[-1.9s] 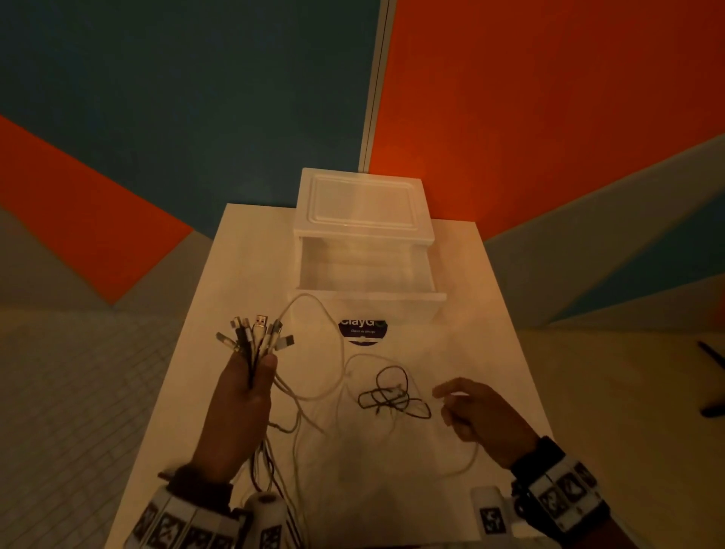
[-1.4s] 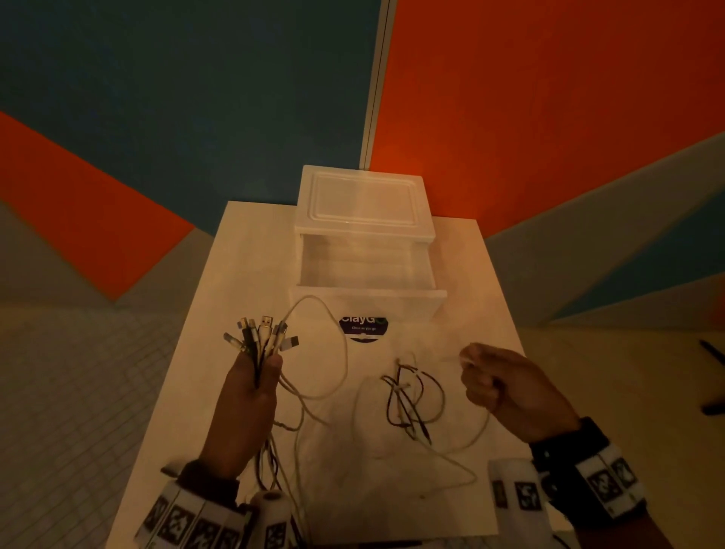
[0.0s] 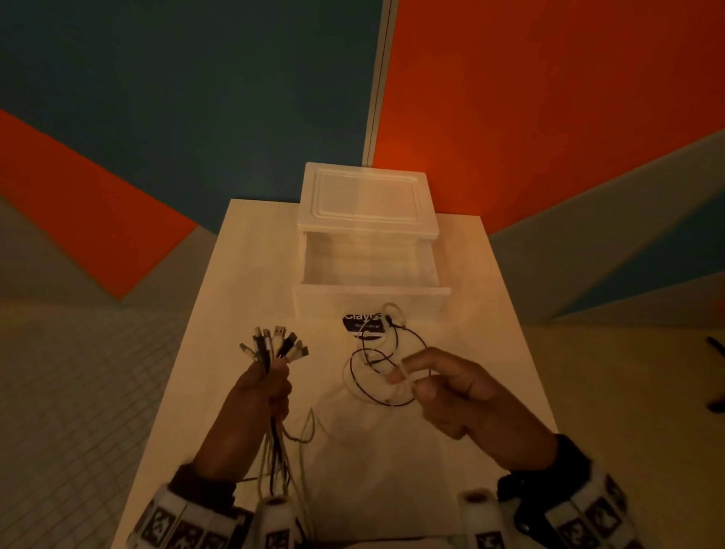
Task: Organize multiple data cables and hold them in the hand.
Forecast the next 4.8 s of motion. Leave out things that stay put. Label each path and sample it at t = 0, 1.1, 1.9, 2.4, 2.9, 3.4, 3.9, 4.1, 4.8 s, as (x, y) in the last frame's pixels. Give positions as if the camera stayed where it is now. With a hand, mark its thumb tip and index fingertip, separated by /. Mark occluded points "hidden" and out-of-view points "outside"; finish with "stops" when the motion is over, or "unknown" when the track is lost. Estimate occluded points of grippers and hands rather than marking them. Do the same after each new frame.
bundle of black and white data cables: (274, 402) (287, 411) (219, 407) (281, 430) (314, 419) (338, 417) (320, 415) (268, 406) (301, 409)
thin white cable: (372, 368) (394, 370) (394, 370) (394, 370) (397, 382) (368, 378) (355, 386) (365, 427) (356, 395)
left hand: (281, 366)/(288, 373) (288, 364)/(290, 374) (212, 358)/(230, 352) (284, 386)/(283, 402) (328, 377)/(327, 384) (350, 388)/(365, 385) (326, 369)/(333, 376) (258, 353)/(262, 357) (294, 348)/(320, 359)
right hand: (421, 379)/(395, 377) (388, 477)/(389, 508) outside (445, 408)/(431, 388) (398, 387)/(392, 404) (356, 377)/(353, 386) (347, 397)/(352, 404) (391, 417)/(398, 444) (323, 378)/(320, 397)

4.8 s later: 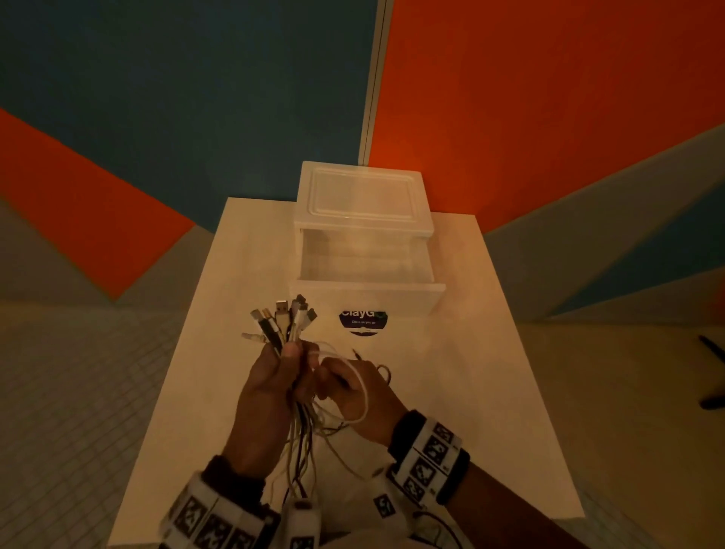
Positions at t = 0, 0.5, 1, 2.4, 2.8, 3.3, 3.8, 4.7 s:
bundle of black and white data cables: (297, 396) (275, 399) (286, 392) (295, 395) (284, 398) (295, 412) (306, 426) (293, 436)
thin black cable: (376, 374) (376, 374) (355, 363) (353, 398) stops
thin white cable: (351, 385) (350, 376) (369, 322) (335, 384) (339, 375) hidden hidden hidden
left hand: (290, 337)/(315, 348) (268, 350)/(275, 362) (285, 341)/(294, 354) (293, 341)/(305, 357) (267, 343)/(286, 357) unknown
right hand: (319, 368)/(316, 387) (362, 382)/(357, 399) (413, 299)/(396, 313) (362, 376)/(356, 373) (392, 405)/(380, 408) (622, 524)/(602, 529) (431, 428)/(420, 408) (381, 393)/(363, 376)

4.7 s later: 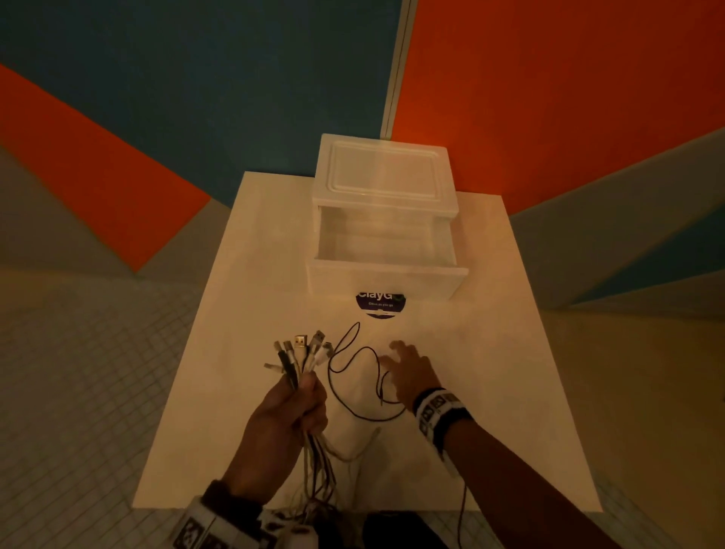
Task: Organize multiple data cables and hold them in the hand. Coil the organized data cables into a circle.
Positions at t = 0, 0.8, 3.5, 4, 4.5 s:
bundle of black and white data cables: (310, 421) (333, 386) (337, 331) (350, 328) (378, 354)
thin black cable: (362, 377) (381, 381) hidden hidden hidden
left hand: (320, 387)/(318, 387) (317, 335)/(345, 343) (337, 240)/(344, 265) (325, 200)/(338, 228) (374, 269)/(374, 292)
right hand: (397, 377)/(379, 359) (399, 345)/(407, 353) (349, 463)/(346, 472) unknown

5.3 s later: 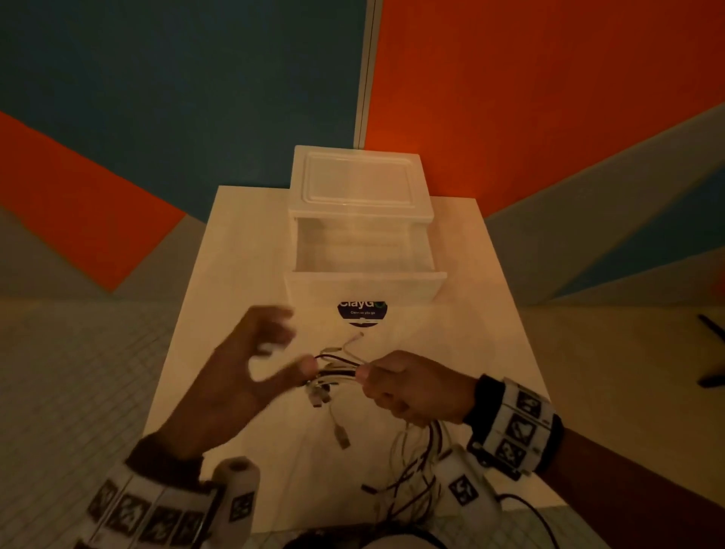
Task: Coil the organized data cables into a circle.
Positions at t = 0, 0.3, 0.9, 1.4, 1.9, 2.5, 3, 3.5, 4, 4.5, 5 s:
bundle of black and white data cables: (374, 379) (373, 350) (370, 309) (338, 342) (354, 392) (365, 417) (343, 371) (328, 362) (335, 370) (358, 406) (332, 365)
left hand: (311, 360)/(301, 323) (351, 377)/(354, 375) (301, 280)/(311, 302) (283, 257)/(300, 284) (372, 361)/(365, 378) (397, 430)/(385, 425) (344, 351)/(321, 366) (340, 317)/(333, 331) (384, 355)/(351, 369) (381, 428)/(384, 414) (333, 348)/(336, 345)
right hand: (358, 366)/(387, 390) (362, 333)/(398, 355) (376, 334)/(379, 357) (384, 417)/(370, 414) (391, 411)/(416, 442) (353, 372)/(375, 357) (373, 328)/(349, 328) (330, 416)/(329, 413) (392, 434)/(401, 434) (373, 405)/(374, 374) (362, 350)/(360, 348)

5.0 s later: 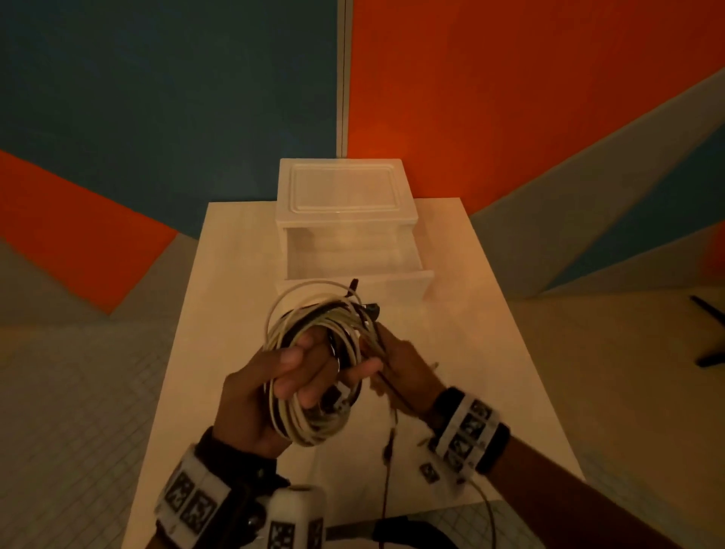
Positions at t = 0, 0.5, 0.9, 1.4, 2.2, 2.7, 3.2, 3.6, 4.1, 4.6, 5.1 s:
bundle of black and white data cables: (319, 362) (309, 341) (302, 340) (329, 377) (349, 441) (339, 415) (360, 321) (346, 364) (342, 370) (334, 362) (350, 313)
left hand: (316, 344)/(318, 341) (331, 322)/(338, 334) (341, 324)/(337, 348) (348, 326)/(361, 353) (364, 470)/(388, 438) (341, 358)/(366, 386) (231, 348)/(239, 338) (356, 351)/(322, 279) (352, 357)/(355, 310) (339, 331)/(339, 293) (320, 348)/(306, 356)
right hand: (349, 348)/(349, 347) (338, 431)/(337, 419) (338, 392)/(336, 398) (343, 392)/(355, 366) (371, 442)/(309, 377) (364, 388)/(352, 368) (375, 323)/(369, 319) (354, 353)/(345, 338) (352, 363)/(333, 332) (343, 354)/(326, 320) (355, 322)/(352, 301)

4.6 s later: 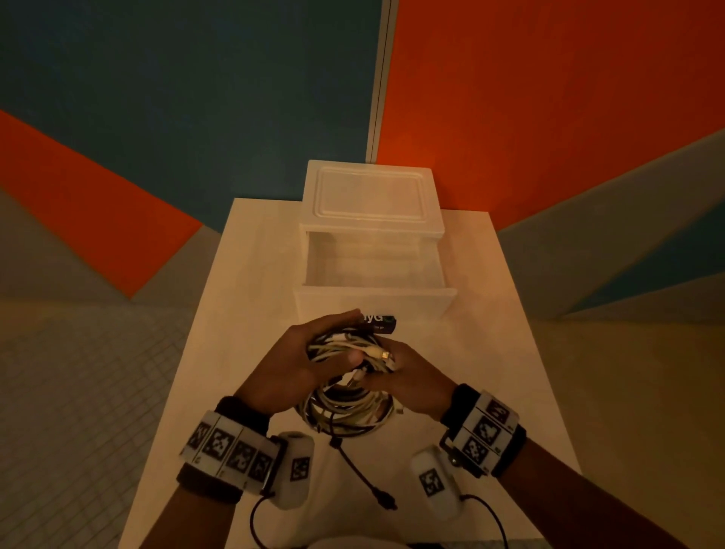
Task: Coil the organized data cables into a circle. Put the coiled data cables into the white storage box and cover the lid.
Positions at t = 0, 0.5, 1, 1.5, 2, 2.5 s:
bundle of black and white data cables: (348, 383) (368, 331) (355, 350) (345, 366) (350, 349) (373, 259)
left hand: (356, 353)/(359, 311) (336, 370)/(320, 375) (352, 351)/(348, 353) (351, 347)/(326, 319) (356, 329)/(328, 296) (330, 325)/(306, 295)
right hand: (357, 374)/(343, 337) (373, 341)/(371, 318) (363, 353)/(356, 339) (358, 380)/(343, 364) (365, 342)/(351, 344) (377, 267)/(374, 267)

